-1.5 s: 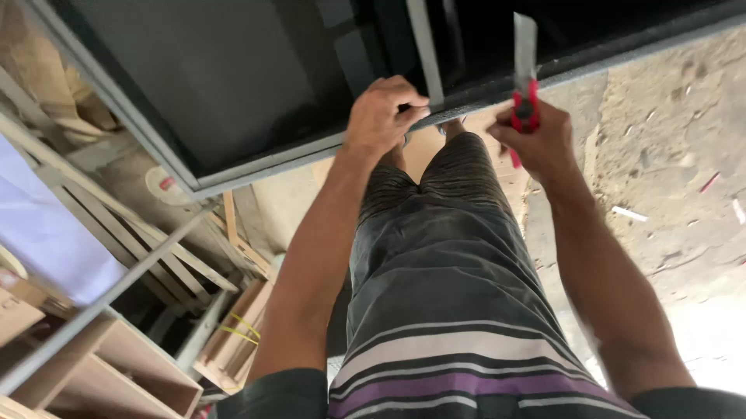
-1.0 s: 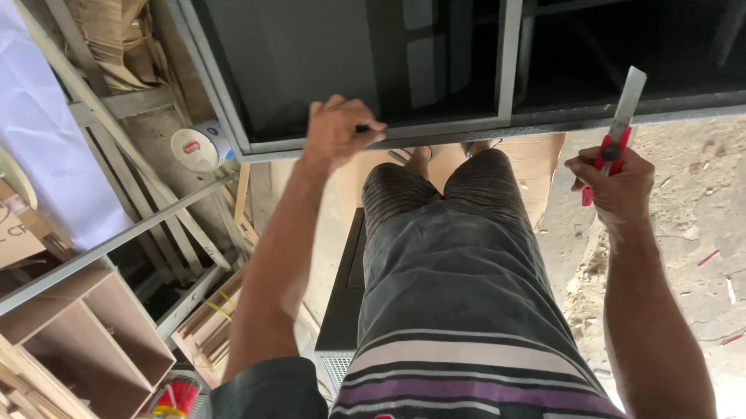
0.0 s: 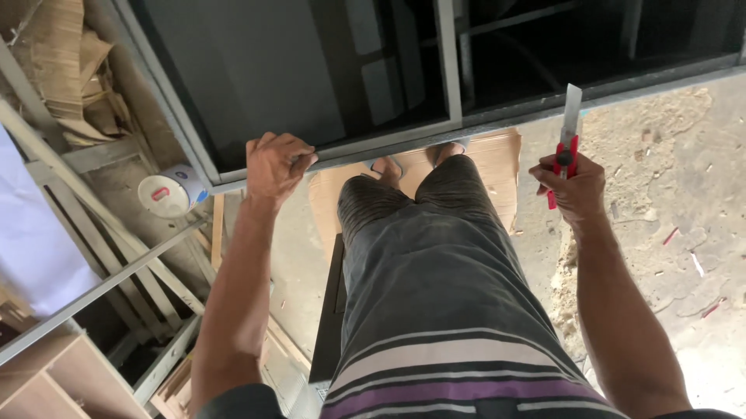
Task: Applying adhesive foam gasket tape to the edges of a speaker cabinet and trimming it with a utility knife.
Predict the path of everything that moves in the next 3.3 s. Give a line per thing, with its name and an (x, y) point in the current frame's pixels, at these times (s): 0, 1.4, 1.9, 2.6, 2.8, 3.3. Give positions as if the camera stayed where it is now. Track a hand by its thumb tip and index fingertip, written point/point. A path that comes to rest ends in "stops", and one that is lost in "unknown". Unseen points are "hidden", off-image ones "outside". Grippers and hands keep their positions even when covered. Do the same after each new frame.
red utility knife: (567, 148) (485, 107) (411, 188) (366, 359) (359, 377) outside
small dark foam tape offcut: (296, 158) (341, 233) stops
left hand: (312, 156)/(312, 156) (262, 186)/(236, 197) (362, 291)/(350, 297) (363, 384)/(334, 394) (374, 397)/(368, 399) outside
right hand: (535, 173)/(545, 161) (492, 134)/(493, 128) (422, 208)/(432, 197) (383, 377)/(381, 365) (378, 395)/(367, 384) outside

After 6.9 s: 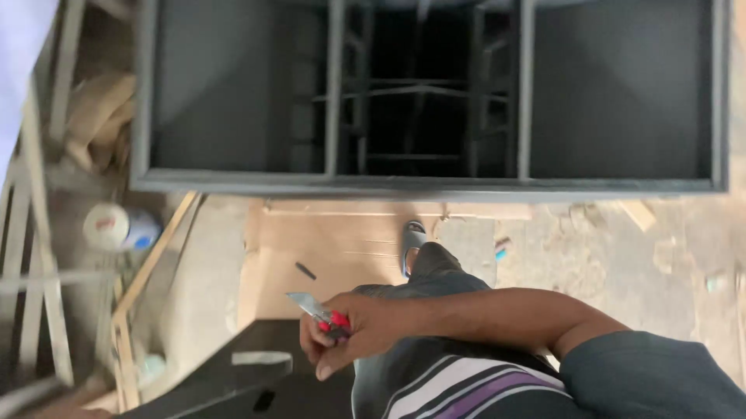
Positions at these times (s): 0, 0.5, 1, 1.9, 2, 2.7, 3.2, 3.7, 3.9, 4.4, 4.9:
red utility knife: (324, 318) (486, 226) (485, 111) outside outside outside outside outside outside outside outside
long narrow foam gasket strip: (216, 403) (369, 274) (439, 113) outside outside outside outside outside outside outside outside
right hand: (328, 372)/(343, 340) (455, 242)/(472, 238) (445, 148)/(463, 136) outside outside outside outside outside outside outside outside

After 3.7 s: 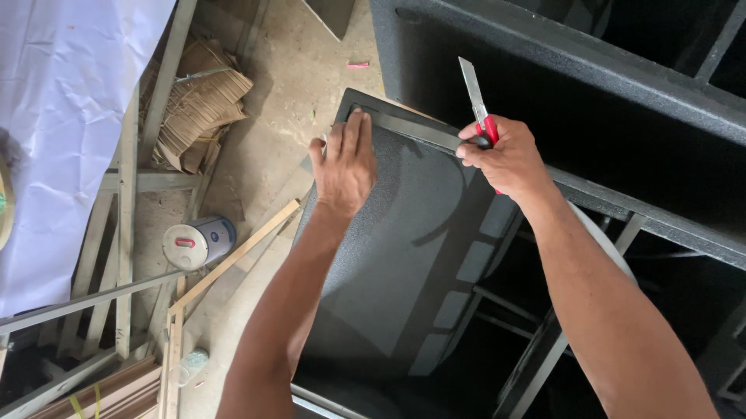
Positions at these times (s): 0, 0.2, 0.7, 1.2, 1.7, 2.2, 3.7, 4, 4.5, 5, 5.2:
red utility knife: (486, 123) (483, 122) (480, 121) (509, 152) (632, 206) (670, 239) (643, 234) (599, 214) (575, 196) (580, 201) (606, 208)
long narrow foam gasket strip: (478, 149) (477, 150) (477, 152) (486, 171) (534, 187) (565, 214) (553, 218) (512, 209) (492, 194) (509, 196) (499, 192)
left hand: (356, 142)/(367, 118) (361, 149)/(372, 116) (368, 148)/(372, 112) (366, 155)/(375, 112) (370, 151)/(369, 111) (368, 155)/(371, 112) (412, 187)/(408, 142) (455, 228)/(445, 187) (508, 237)/(518, 203) (535, 245)/(550, 211) (533, 237)/(541, 206)
right hand: (460, 152)/(461, 136) (459, 152)/(460, 137) (459, 152)/(460, 137) (485, 171)/(488, 168) (601, 230)/(602, 225) (627, 251)/(636, 256) (609, 251)/(624, 248) (578, 237)/(587, 234) (554, 219)/(565, 217) (560, 222)/(570, 219) (589, 238)/(595, 232)

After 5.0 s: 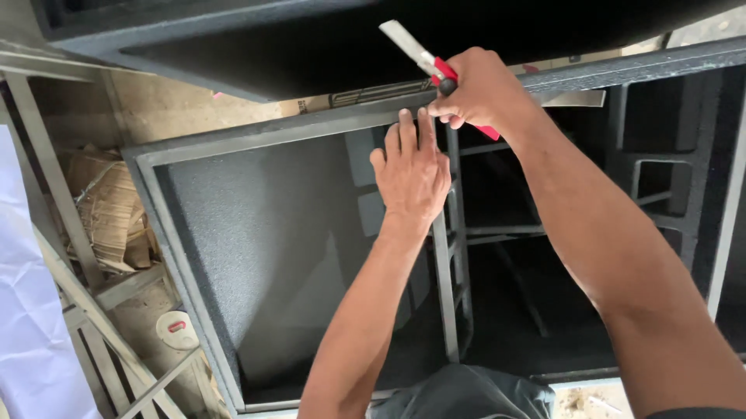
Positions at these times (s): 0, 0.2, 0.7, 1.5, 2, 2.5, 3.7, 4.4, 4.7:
red utility knife: (443, 79) (475, 68) (578, 63) (588, 64) (578, 63) (580, 70) (575, 70) (635, 187) (498, 270)
long narrow foam gasket strip: (373, 119) (364, 119) (355, 119) (355, 117) (348, 114) (353, 111) (344, 109) (329, 108) (304, 110)
left hand: (431, 150)/(420, 108) (428, 142)/(412, 107) (407, 148)/(394, 111) (392, 143)/(404, 104) (414, 133)/(418, 99) (471, 127)/(488, 94) (508, 124)/(535, 89) (509, 120)/(531, 87) (500, 109)/(528, 67)
right hand: (438, 113)/(444, 105) (478, 111)/(479, 101) (544, 95)/(552, 89) (554, 85)/(570, 83) (544, 82)/(562, 82) (545, 91)/(565, 91) (553, 95)/(564, 91) (601, 191)/(605, 199) (481, 279)/(490, 268)

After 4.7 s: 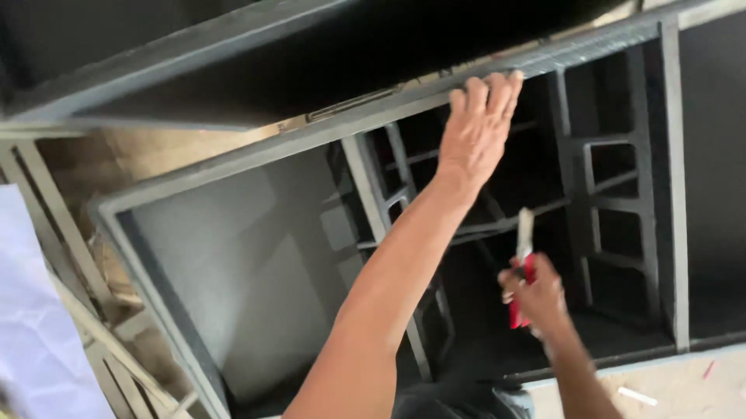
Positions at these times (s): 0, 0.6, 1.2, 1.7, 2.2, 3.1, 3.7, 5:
red utility knife: (523, 268) (410, 194) (379, 173) (378, 174) (378, 175) (379, 174) (379, 178) (375, 174)
long narrow foam gasket strip: (312, 137) (294, 145) (288, 141) (288, 143) (289, 143) (286, 143) (289, 142) (282, 147)
left hand: (492, 108)/(510, 66) (359, 151)/(351, 130) (349, 145)/(355, 121) (349, 144)/(357, 123) (351, 143)/(357, 124) (351, 146)/(356, 124) (352, 151)/(357, 128) (355, 152)/(357, 129)
right hand: (507, 279)/(515, 267) (412, 226)/(418, 190) (387, 204)/(385, 168) (386, 203)/(384, 170) (386, 202)/(383, 169) (387, 203)/(384, 169) (388, 206)/(383, 171) (383, 206)/(378, 169)

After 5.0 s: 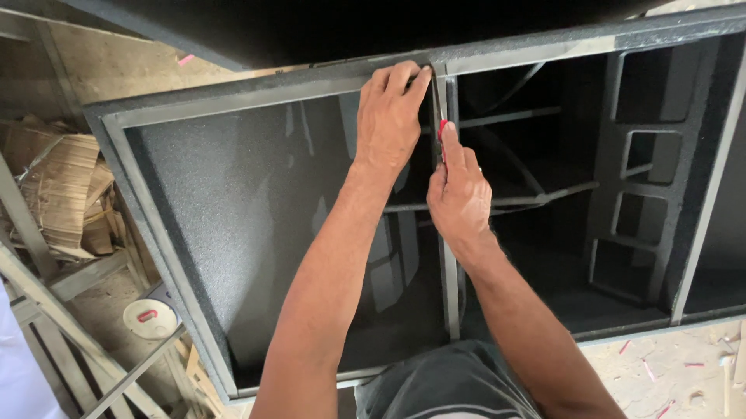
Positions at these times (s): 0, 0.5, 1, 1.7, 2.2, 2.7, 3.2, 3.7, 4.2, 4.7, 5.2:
red utility knife: (443, 130) (442, 130) (442, 132) (439, 131) (464, 142) (474, 142) (537, 63) (510, 20) (517, 66) (555, 253) (541, 248)
long narrow foam gasket strip: (356, 83) (352, 83) (351, 84) (358, 77) (377, 47) (377, 47) (377, 47) (360, 30) (359, 42) stops
tiny grey foam tape offcut: hidden hidden hidden hidden hidden (458, 25) (427, 5) outside (408, 5) (334, 223) (282, 377)
left hand: (417, 99)/(428, 70) (420, 99)/(428, 70) (418, 98)/(427, 68) (407, 85)/(424, 59) (425, 55)/(423, 57) (441, 19)/outside (431, 39)/outside (432, 29)/outside (429, 38)/outside (430, 45)/(373, 7) (279, 375)/(269, 367)
right hand: (445, 169)/(451, 126) (443, 169)/(448, 125) (443, 173)/(447, 127) (443, 171)/(448, 126) (455, 172)/(477, 139) (461, 172)/(485, 139) (486, 77)/(514, 79) (456, 29)/(492, 39) (466, 77)/(496, 83) (533, 262)/(543, 259) (532, 268)/(529, 251)

